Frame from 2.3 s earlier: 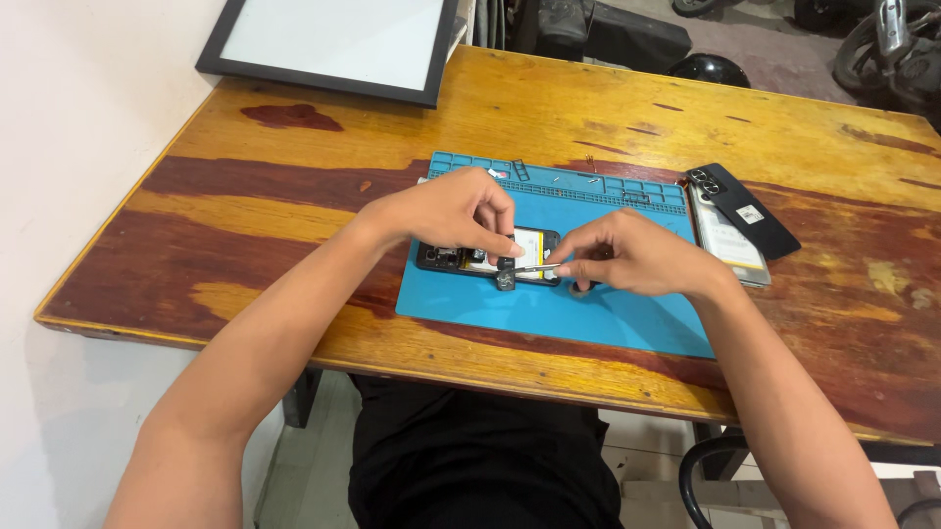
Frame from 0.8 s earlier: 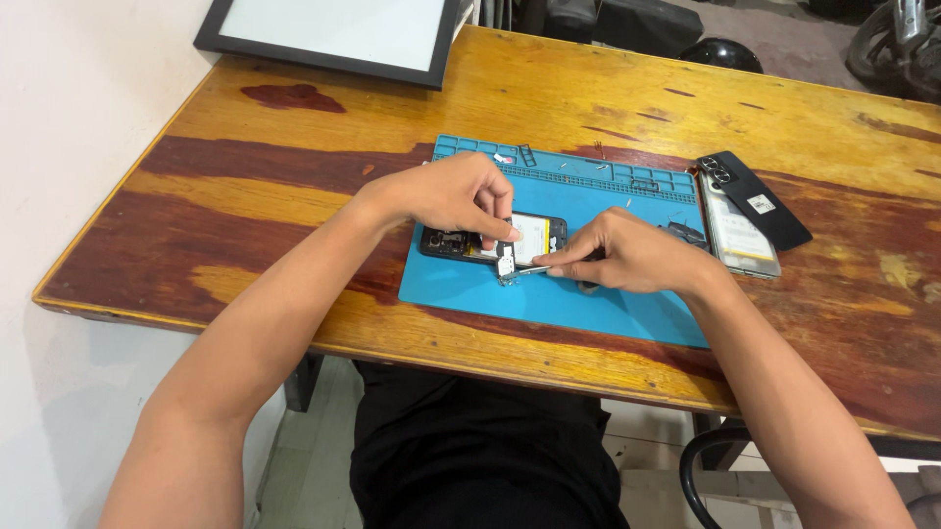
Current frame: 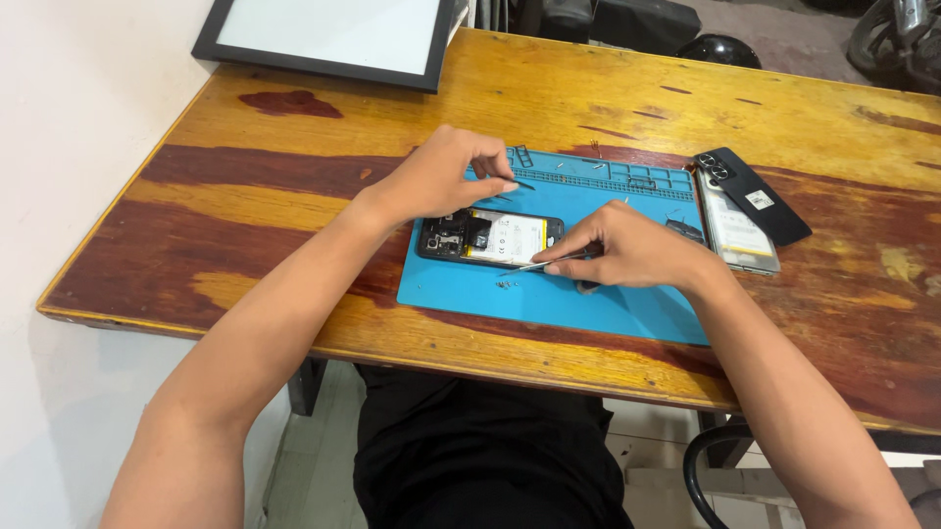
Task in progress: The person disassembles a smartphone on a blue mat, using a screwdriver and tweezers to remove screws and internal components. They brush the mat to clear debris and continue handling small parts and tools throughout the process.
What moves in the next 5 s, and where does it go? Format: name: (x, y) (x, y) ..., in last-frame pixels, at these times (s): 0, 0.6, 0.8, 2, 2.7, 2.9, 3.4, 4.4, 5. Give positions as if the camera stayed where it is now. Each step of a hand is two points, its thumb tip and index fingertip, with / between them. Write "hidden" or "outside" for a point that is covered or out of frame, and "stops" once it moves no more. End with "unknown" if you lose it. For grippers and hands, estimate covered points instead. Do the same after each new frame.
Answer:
metal tweezers: (538, 264) (556, 235) (556, 216) (579, 198) stops
gray precision screwdriver: (456, 180) (456, 180) (456, 180) (448, 200) (508, 12) (495, 25) (496, 35) (435, 135) (420, 143)
tiny screw: hidden hidden hidden hidden hidden (471, 112) (469, 120) (437, 204) (429, 204)
left hand: (508, 189)/(505, 181) (439, 235)/(432, 221) (424, 299)/(441, 268) (436, 78)/(443, 115) (461, 93)/(469, 125) (464, 98)/(471, 131) (466, 101)/(472, 135) (413, 73)/(419, 120) (428, 86)/(418, 131)
right hand: (555, 274)/(539, 262) (548, 241)/(548, 233) (558, 231)/(551, 211) (450, 216)/(460, 207) (515, 29)/outside (502, 45)/outside (499, 54)/(518, 2) (438, 146)/(439, 101) (426, 161)/(423, 116)

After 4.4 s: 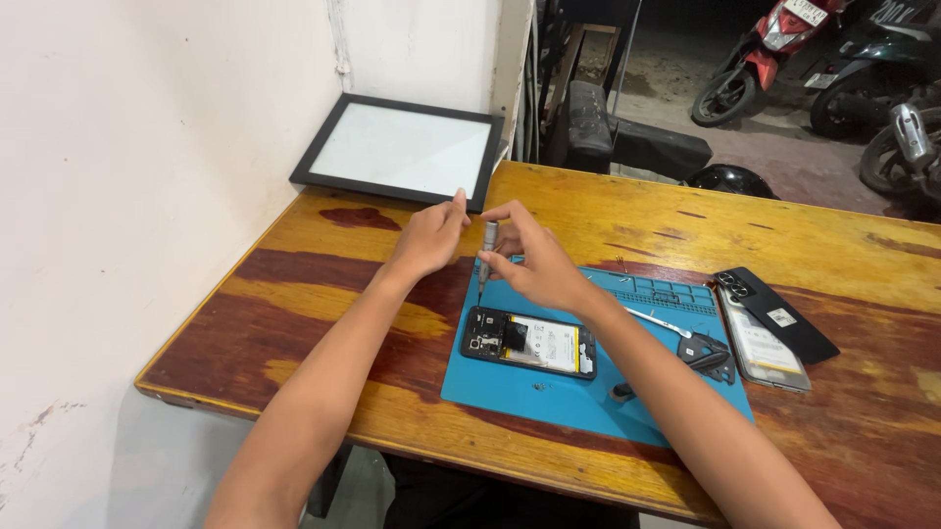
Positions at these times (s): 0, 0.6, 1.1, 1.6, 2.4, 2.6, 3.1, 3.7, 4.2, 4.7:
gray precision screwdriver: (487, 256) (474, 262) (521, 213) (537, 204) (549, 189) (549, 189) (547, 192) (546, 191) (489, 259) (486, 261)
tiny screw: (479, 304) (473, 304) (504, 257) (504, 252) (499, 241) (499, 241) (501, 236) (500, 236) (477, 301) (476, 305)
left hand: (462, 194)/(464, 228) (474, 204)/(463, 237) (497, 239)/(498, 266) (504, 252)/(508, 261) (503, 233)/(504, 251) (503, 232)/(503, 250) (503, 233)/(499, 251) (500, 226)/(505, 248) (491, 240)/(493, 258) (481, 234)/(485, 259)
right hand: (483, 255)/(485, 219) (472, 267)/(471, 231) (520, 212)/(531, 176) (534, 201)/(549, 166) (543, 188)/(564, 153) (543, 189)/(564, 155) (541, 189)/(562, 155) (539, 188)/(560, 156) (480, 254)/(485, 223) (478, 260)/(481, 228)

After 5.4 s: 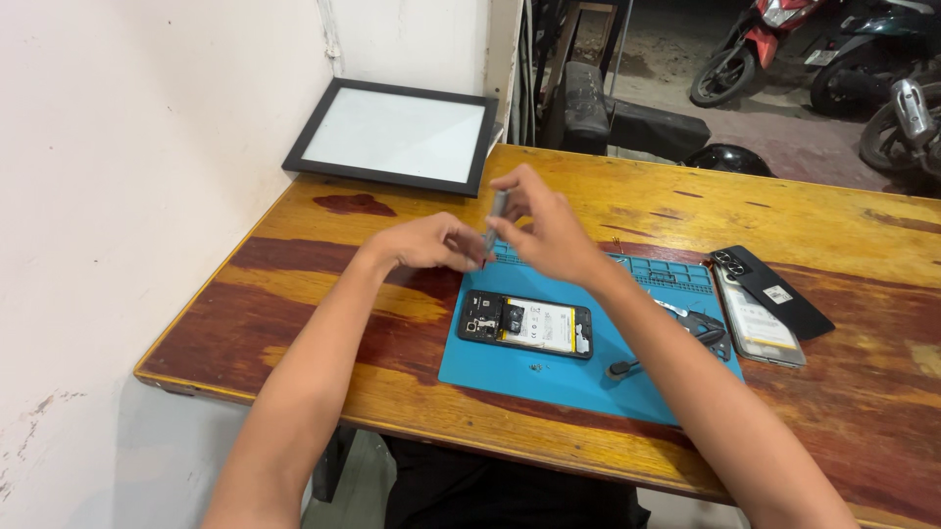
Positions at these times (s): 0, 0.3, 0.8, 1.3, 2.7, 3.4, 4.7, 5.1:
gray precision screwdriver: (494, 222) (516, 198) (526, 180) (522, 187) (513, 194) (482, 236) (471, 252) (466, 254)
tiny screw: (488, 257) (495, 244) (493, 233) (489, 238) (493, 237) (471, 286) hidden hidden
left hand: (478, 272)/(490, 258) (495, 257)/(498, 260) (490, 253)/(490, 243) (494, 252)/(491, 244) (496, 244)/(493, 246) (484, 261)/(481, 259) (465, 292)/(483, 272) (465, 296)/(481, 276)
right hand: (492, 223)/(493, 187) (513, 194)/(526, 163) (527, 177)/(543, 145) (519, 182)/(535, 151) (510, 194)/(523, 161) (481, 237)/(482, 203) (469, 244)/(461, 219) (464, 250)/(454, 228)

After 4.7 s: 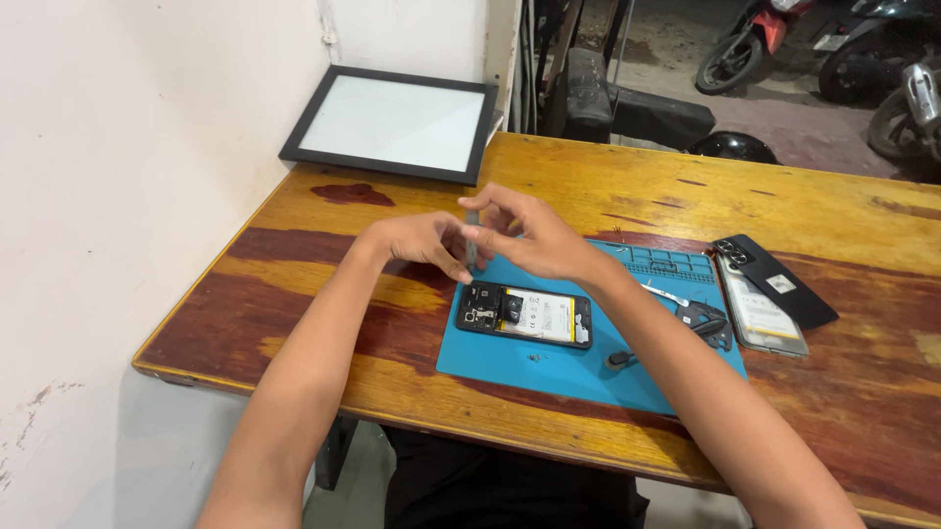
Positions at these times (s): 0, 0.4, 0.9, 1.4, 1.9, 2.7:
gray precision screwdriver: (470, 241) (465, 244) (466, 243) (470, 237) (478, 238) (591, 111)
left hand: (465, 282)/(484, 262) (465, 286)/(481, 266) (471, 301)/(479, 266) (512, 380)/(521, 357) (553, 363)/(550, 348) (504, 180)/(507, 209)
right hand: (468, 233)/(460, 208) (463, 239)/(453, 217) (466, 244)/(453, 211) (466, 246)/(458, 202) (472, 249)/(464, 200) (592, 113)/(623, 72)

